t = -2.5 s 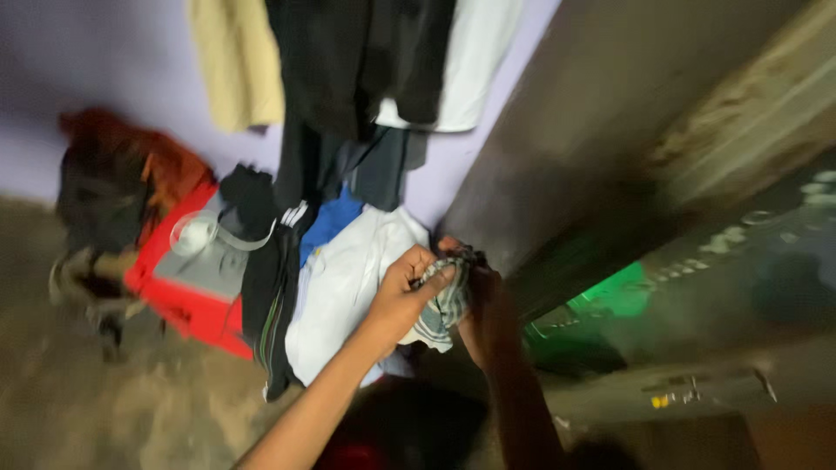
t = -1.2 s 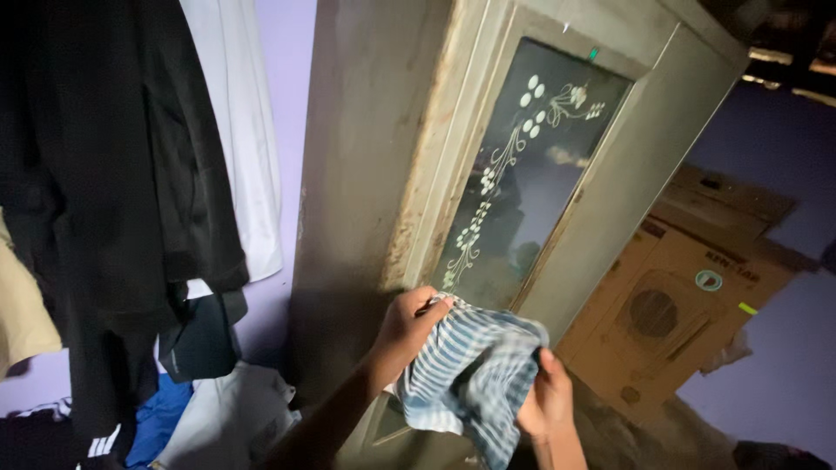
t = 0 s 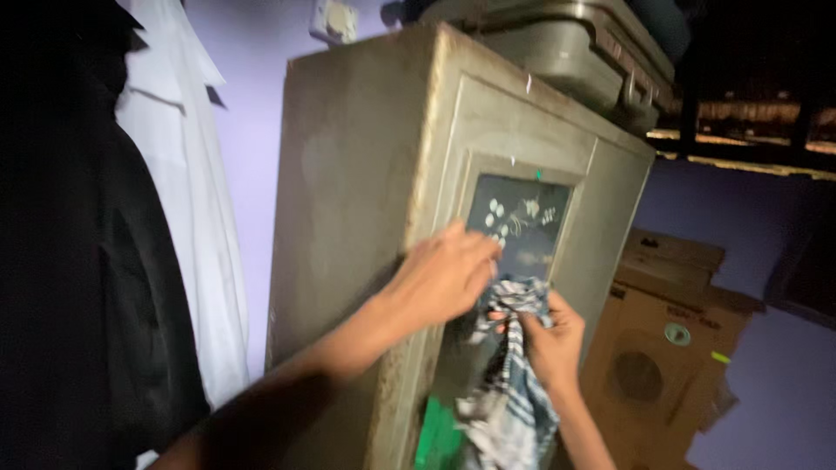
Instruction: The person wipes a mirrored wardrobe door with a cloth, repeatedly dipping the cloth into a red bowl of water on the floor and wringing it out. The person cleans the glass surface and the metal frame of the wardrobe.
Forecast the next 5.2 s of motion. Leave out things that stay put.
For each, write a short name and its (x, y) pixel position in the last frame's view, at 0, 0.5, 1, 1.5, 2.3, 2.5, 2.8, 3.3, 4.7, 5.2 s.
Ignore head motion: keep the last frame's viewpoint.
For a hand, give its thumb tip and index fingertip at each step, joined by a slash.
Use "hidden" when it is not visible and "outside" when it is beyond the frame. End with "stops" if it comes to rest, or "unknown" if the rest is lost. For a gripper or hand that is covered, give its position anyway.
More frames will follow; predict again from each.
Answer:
blue and white checkered cloth: (509, 379) (510, 277) (476, 318) (469, 301) (471, 304) (464, 333) (455, 337) (452, 345) (471, 329) (478, 349)
left hand: (488, 277)/(493, 264) (471, 148)/(477, 116) (467, 158)/(490, 126) (468, 156)/(477, 132) (467, 163)/(470, 141) (468, 184)/(478, 158) (464, 194)/(474, 168) (456, 215)/(468, 180) (446, 213)/(462, 185) (452, 217)/(466, 191)
right hand: (517, 306)/(512, 294) (530, 191)/(541, 174) (508, 275)/(493, 239) (491, 255)/(482, 202) (483, 214)/(488, 168) (477, 247)/(485, 202) (473, 291)/(478, 234) (472, 307)/(470, 263) (497, 287)/(490, 219) (495, 305)/(493, 228)

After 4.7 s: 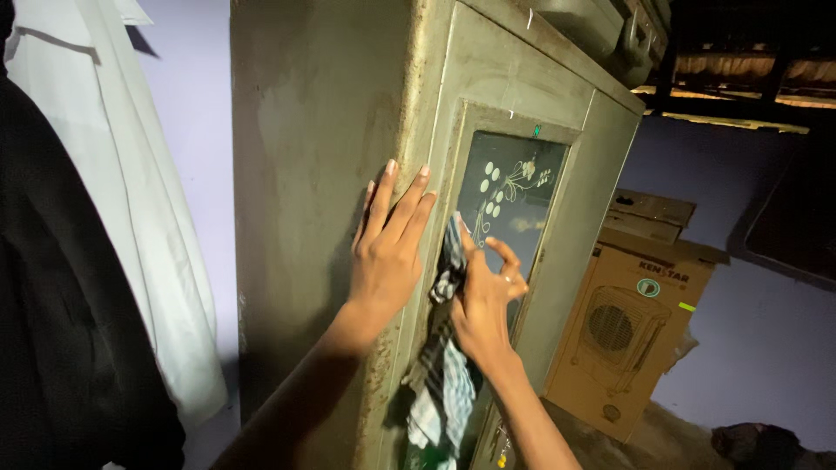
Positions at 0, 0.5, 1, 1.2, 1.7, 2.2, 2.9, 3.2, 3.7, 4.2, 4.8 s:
blue and white checkered cloth: (441, 352) (449, 376) (440, 375) (439, 378) (491, 389) (534, 411) (481, 345) (468, 340) (480, 339) (470, 385) (474, 403)
left hand: (413, 224)/(431, 193) (420, 229)/(436, 199) (412, 233)/(428, 203) (418, 236)/(433, 204) (430, 263)/(458, 229) (499, 321)/(499, 323) (462, 262)/(474, 242) (465, 257)/(480, 233) (468, 255)/(482, 239) (475, 248)/(490, 234) (495, 266)/(508, 244)
right hand: (468, 301)/(462, 228) (466, 321)/(465, 240) (453, 325)/(455, 241) (459, 326)/(458, 247) (511, 375)/(494, 313) (551, 391)/(528, 355) (505, 272)/(512, 257) (476, 279)/(491, 254) (496, 268)/(512, 231) (509, 313)/(493, 281) (505, 350)/(495, 310)

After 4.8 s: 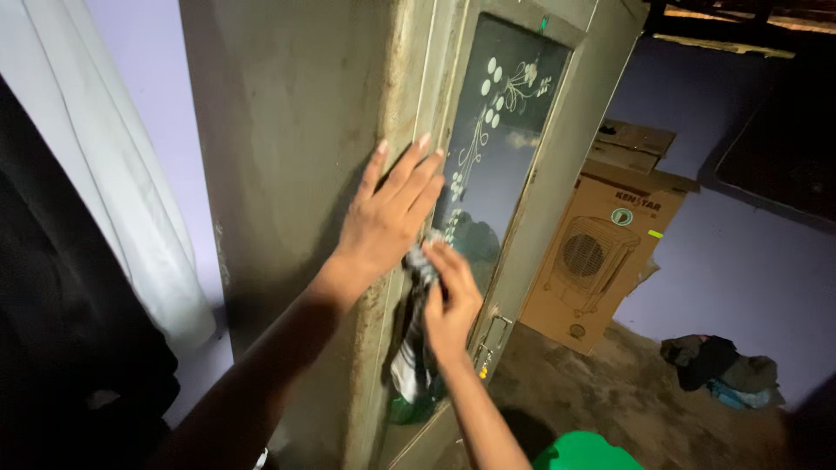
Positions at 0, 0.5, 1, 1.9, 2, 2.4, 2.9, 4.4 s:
blue and white checkered cloth: (413, 333) (425, 374) (422, 355) (416, 368) (415, 369) (410, 375) (410, 375) (436, 352)
left hand: (425, 199)/(437, 176) (420, 202)/(432, 183) (430, 204)/(439, 186) (436, 210)/(444, 192) (436, 210)/(444, 192) (437, 208)/(445, 191) (438, 213)/(445, 194) (428, 216)/(439, 201)
right hand: (440, 281)/(429, 244) (433, 305)/(437, 303) (430, 268)/(438, 256) (447, 267)/(449, 261) (443, 270)/(448, 264) (438, 266)/(447, 264) (433, 265)/(447, 264) (463, 249)/(480, 247)

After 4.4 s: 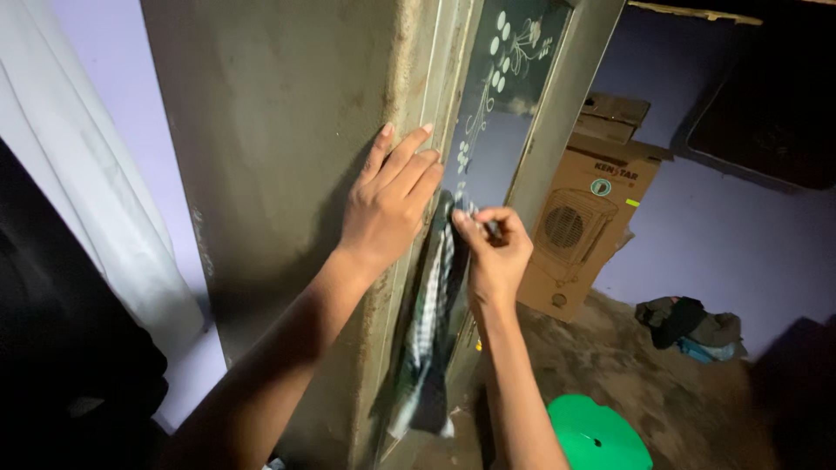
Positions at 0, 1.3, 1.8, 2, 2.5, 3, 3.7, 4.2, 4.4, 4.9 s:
blue and white checkered cloth: (431, 320) (401, 336) (394, 380) (404, 362) (414, 385) (426, 350) (425, 354) (402, 396) (416, 382) (401, 381)
left hand: (426, 182)/(438, 166) (424, 180)/(431, 161) (434, 186)/(439, 173) (431, 198)/(438, 181) (442, 199)/(447, 185) (443, 211)/(448, 196) (455, 212)/(463, 201) (451, 217)/(459, 214) (435, 295)/(433, 272) (408, 287)/(406, 279)
right hand: (457, 217)/(474, 215) (421, 228)/(441, 205) (413, 295)/(426, 278) (430, 256)/(439, 237) (425, 295)/(440, 276) (436, 250)/(452, 233) (456, 250)/(473, 234) (431, 321)/(448, 307) (450, 342)/(467, 318) (421, 321)/(432, 295)

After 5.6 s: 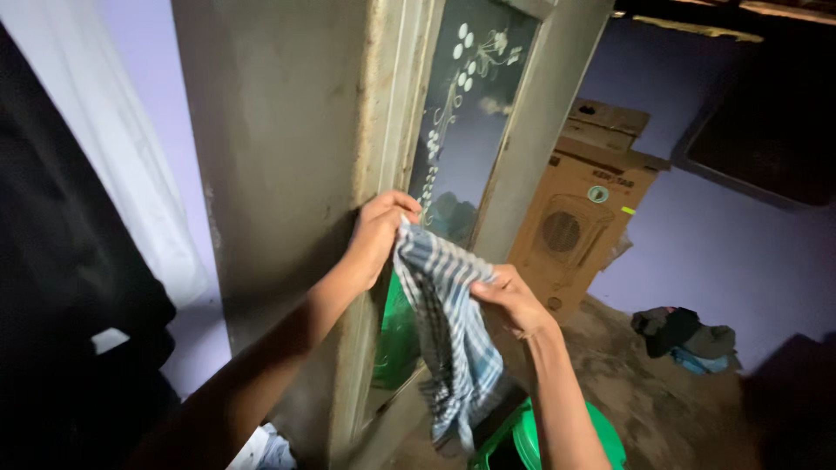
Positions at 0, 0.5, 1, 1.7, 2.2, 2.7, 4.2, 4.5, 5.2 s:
blue and white checkered cloth: (451, 320) (403, 348) (380, 270) (344, 355) (352, 300) (347, 299) (369, 307) (368, 298) (355, 325)
left hand: (402, 222)/(418, 211) (404, 223)/(415, 209) (381, 200)/(393, 170) (367, 197)/(381, 159) (369, 204)/(382, 165) (368, 206)/(378, 166) (360, 214)/(375, 176) stops
right hand: (472, 289)/(460, 284) (454, 249)/(434, 245) (361, 276)/(364, 262) (332, 301)/(344, 289) (332, 284)/(350, 265) (355, 242)/(364, 221) (380, 263)/(388, 240) (377, 261)/(394, 236) (367, 288)/(376, 255)

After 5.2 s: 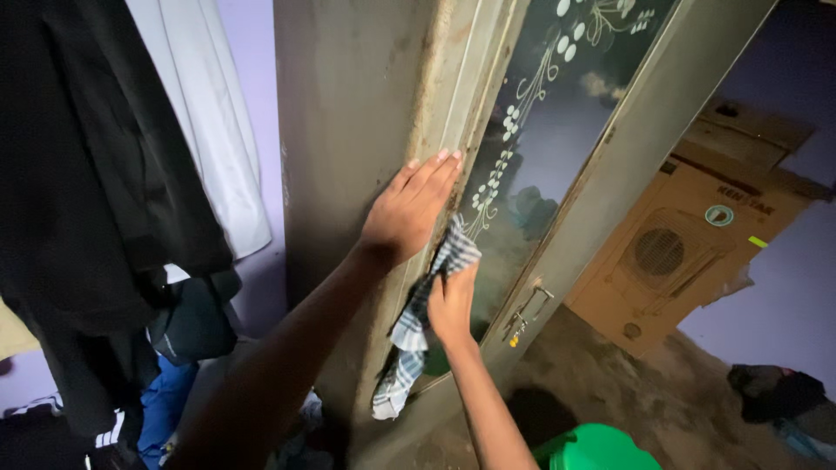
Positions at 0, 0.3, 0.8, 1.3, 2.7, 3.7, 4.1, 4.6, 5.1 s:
blue and white checkered cloth: (421, 313) (413, 349) (427, 328) (418, 350) (450, 417) (436, 419) (392, 412) (391, 384) (409, 353)
left hand: (433, 204)/(455, 164) (436, 206)/(453, 166) (463, 225)/(485, 189) (466, 232)/(482, 195) (480, 323)/(495, 299) (443, 368)/(442, 357) (416, 317)/(423, 297) (413, 298)/(415, 278) (434, 224)/(442, 201)
right hand: (439, 279)/(452, 248) (422, 335)/(447, 306) (431, 310)/(456, 287) (421, 319)/(452, 288) (499, 396)/(492, 375) (457, 391)/(462, 375) (430, 325)/(442, 313) (431, 286)/(435, 277) (439, 270)/(442, 270)

